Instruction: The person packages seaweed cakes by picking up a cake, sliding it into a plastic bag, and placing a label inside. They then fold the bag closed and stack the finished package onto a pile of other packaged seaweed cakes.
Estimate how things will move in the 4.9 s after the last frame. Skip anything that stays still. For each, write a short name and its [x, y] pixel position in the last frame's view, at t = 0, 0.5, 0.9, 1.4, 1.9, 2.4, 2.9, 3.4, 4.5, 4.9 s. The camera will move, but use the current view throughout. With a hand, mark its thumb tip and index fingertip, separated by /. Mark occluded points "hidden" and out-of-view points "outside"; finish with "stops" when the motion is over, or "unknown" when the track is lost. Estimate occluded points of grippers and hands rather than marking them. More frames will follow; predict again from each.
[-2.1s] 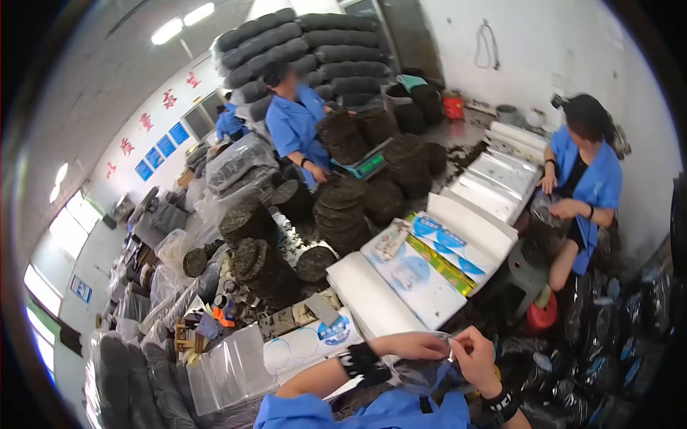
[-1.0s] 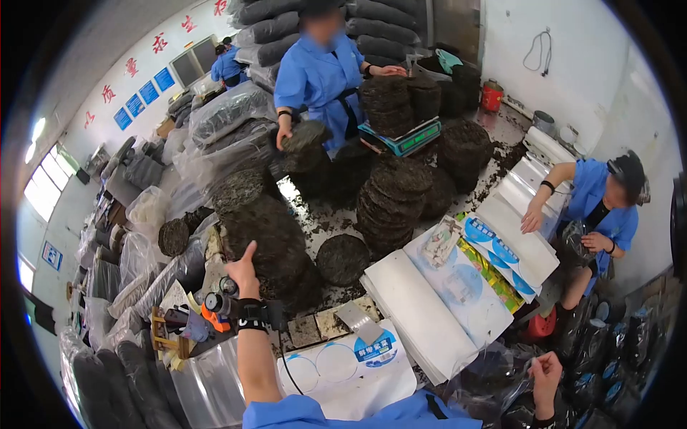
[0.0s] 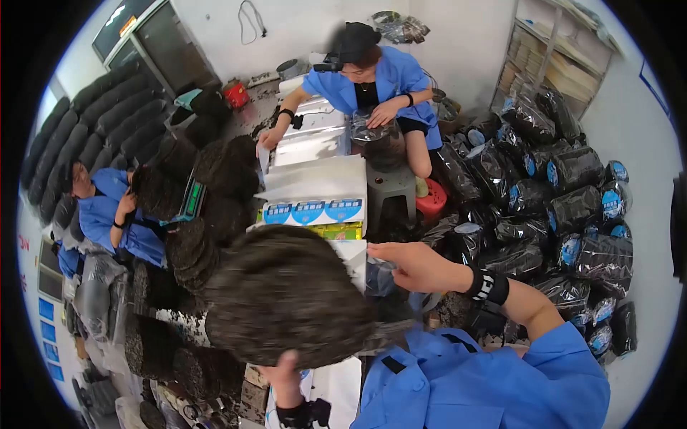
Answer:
clear plastic bag: [389, 300] [435, 280] [430, 284] [436, 271] [411, 293] [359, 315] [353, 314] [352, 313] [374, 300] [435, 282]
stack of round seaweed cakes: [288, 295] [435, 278] [427, 279] [427, 271] hidden hidden hidden hidden [375, 300] hidden
stack of round seaweed cakes: [196, 373] [196, 373] [196, 373] [196, 373] [196, 373] [196, 373] [196, 373] [190, 369] [192, 345] [358, 295]
left hand: [283, 356]/[254, 336] [398, 304]/[396, 276] [401, 295]/[398, 272] [410, 287]/[400, 263] [398, 293]/[400, 288] [200, 387]/[209, 390] [199, 386]/[214, 394] [189, 379]/[199, 380] [196, 368]/[186, 368] [347, 348]/[293, 323]
right hand: [400, 270]/[376, 249] [418, 305]/[389, 279] [458, 313]/[438, 289] [463, 289]/[443, 259] [401, 288]/[374, 266] [373, 277]/[352, 251] [367, 279]/[347, 254] [374, 279]/[354, 251] [392, 273]/[374, 248] [420, 260]/[395, 235]

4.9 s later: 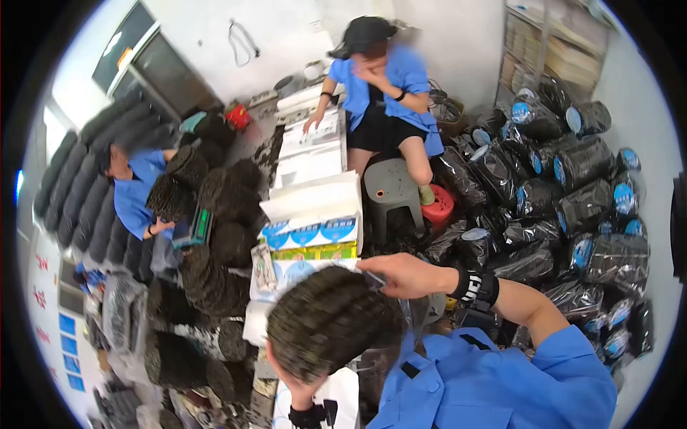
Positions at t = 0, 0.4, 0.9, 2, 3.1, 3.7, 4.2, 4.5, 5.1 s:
clear plastic bag: [403, 313] [415, 311] [436, 305] [421, 291] [334, 290] [343, 290] [347, 288] [350, 287] [354, 285]
stack of round seaweed cakes: [333, 322] [397, 311] hidden [393, 280] stops
short stack of round seaweed cakes: [233, 339] [233, 339] [233, 339] [233, 339] [231, 338] [214, 382] [211, 376] [207, 372] [204, 374]
left hand: [325, 369]/[277, 345] [396, 331]/[382, 291] [417, 310]/[416, 287] [396, 350]/[389, 319] [241, 343]/[246, 353] [223, 390]/[232, 407] [216, 386]/[228, 389] [215, 381]/[221, 383] [215, 387]/[218, 386]
right hand: [387, 291]/[362, 268] [407, 295]/[380, 279] [381, 263]/[383, 261] [404, 235]/[400, 233] [352, 273]/[348, 261] [354, 270]/[350, 261] [345, 271]/[344, 263] [350, 268]/[349, 259] [370, 260]/[372, 251]

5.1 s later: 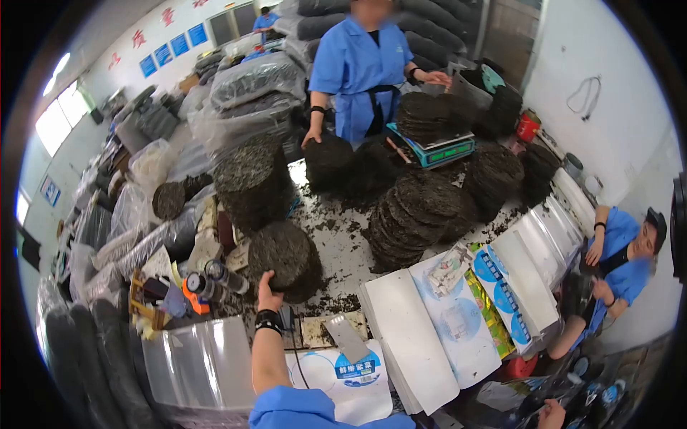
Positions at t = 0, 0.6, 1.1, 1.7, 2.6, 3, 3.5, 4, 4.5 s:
clear plastic bag: [510, 399] [513, 402] [528, 406] [538, 420] [544, 419] [547, 426] outside outside [527, 410]
short stack of round seaweed cakes: [281, 254] [289, 261] [430, 331] [442, 349] [434, 344] [513, 338] [521, 423] [519, 405] [519, 405]
stack of round seaweed cakes: [293, 279] [299, 280] [418, 343] [430, 358] [351, 355] stops
left hand: [270, 271]/[272, 271] [278, 278]/[283, 279] [397, 336]/[399, 329] [420, 352]/[415, 333] [417, 354]/[416, 357] [493, 362]/[489, 344] [515, 421]/[521, 416] outside/[505, 417] [326, 355]/[305, 354]
right hand: [543, 407]/[547, 402] [548, 418]/[553, 408] [555, 417]/[561, 407] [556, 428]/[565, 418] outside/[567, 421] outside/[568, 423] outside/[568, 421] outside/[570, 418] [554, 417]/[566, 403]

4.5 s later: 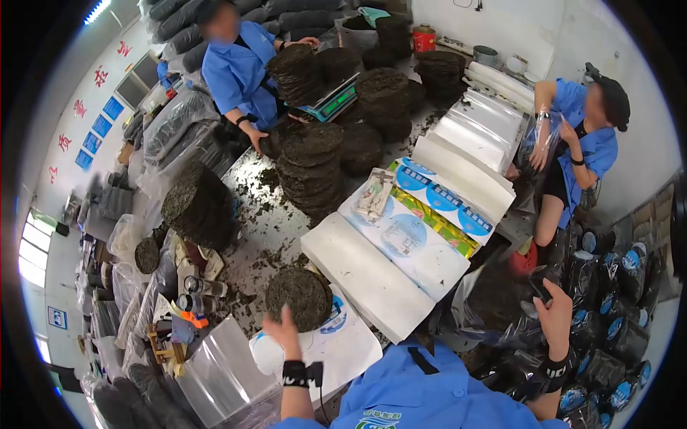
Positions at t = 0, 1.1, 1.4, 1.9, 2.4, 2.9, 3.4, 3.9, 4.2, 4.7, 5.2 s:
clear plastic bag: [499, 302] [524, 315] [528, 332] [534, 326] [567, 324] [543, 320] [541, 308] [514, 320] [501, 322] [501, 331] [501, 334]
stack of round seaweed cakes: [298, 299] [590, 325] [558, 339] [585, 339] stops
left hand: [283, 309]/[269, 315] [525, 320]/[550, 280] [517, 320]/[529, 305] [528, 320]/[515, 307] [513, 328]/[514, 332] [514, 306]/[516, 296] [507, 299]/[504, 300] [469, 290]/[467, 291] [465, 295]/[462, 297] [474, 294]/[465, 297] [475, 303]/[475, 301]
right hand: [538, 302]/[547, 282] [556, 279]/[551, 264] [559, 290]/[553, 274] [567, 294]/[566, 282] [599, 317]/[599, 314] [583, 325]/[583, 323] [553, 318]/[556, 311] [552, 330]/[546, 330] [540, 331]/[536, 340] [540, 341]/[537, 348] [534, 347]/[532, 346]

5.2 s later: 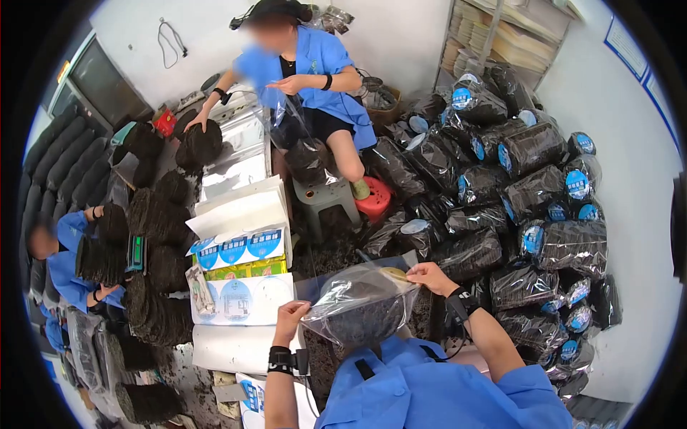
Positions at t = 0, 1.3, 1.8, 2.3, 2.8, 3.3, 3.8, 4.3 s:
clear plastic bag: [360, 302] [347, 307] [359, 298] [365, 293] [355, 290] [346, 295] [324, 321] [330, 309]
left hand: [307, 305]/[308, 303] [300, 334]/[294, 323] [326, 315]/[313, 302] [394, 322]/[369, 295] [384, 323]/[368, 294] [375, 327]/[352, 296] [373, 340]/[364, 321] [352, 334]/[342, 314]
right hand: [409, 277]/[407, 277] [344, 317]/[332, 298] [342, 317]/[332, 292] [424, 273]/[434, 243] [377, 289]/[379, 267] [375, 305]/[367, 286] [269, 319]/[273, 316] [244, 325]/[237, 312]

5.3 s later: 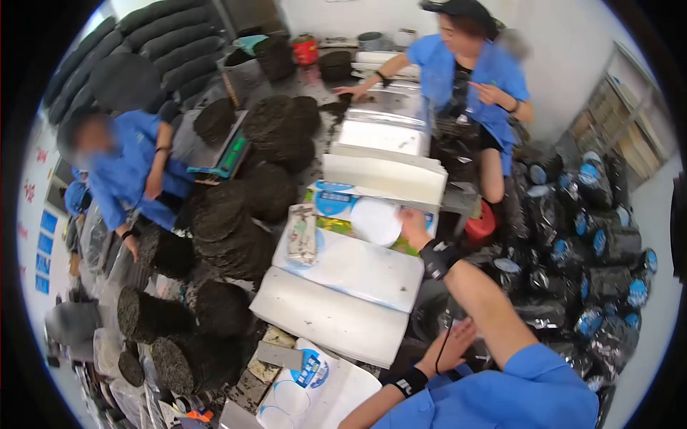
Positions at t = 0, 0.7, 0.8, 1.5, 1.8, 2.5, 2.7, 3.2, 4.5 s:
clear plastic bag: [442, 316] [501, 308] [505, 306] [492, 313] [501, 313] [529, 314] [541, 300] [562, 307] [509, 312]
round blue and white label: [376, 222] [497, 315] [503, 315] [481, 309] [487, 312] [505, 323] hidden hidden hidden
left hand: [464, 360]/[473, 332] [483, 350]/[497, 324] [485, 351]/[497, 324] [486, 316]/[486, 293] unknown
right hand: [395, 211]/[396, 215] [498, 342]/[510, 326] [502, 338]/[509, 321] [529, 304]/[529, 299] [488, 314]/[482, 321] [565, 332]/[564, 312] [614, 318]/[612, 303] [551, 314]/[549, 309] [528, 316]/[533, 298]

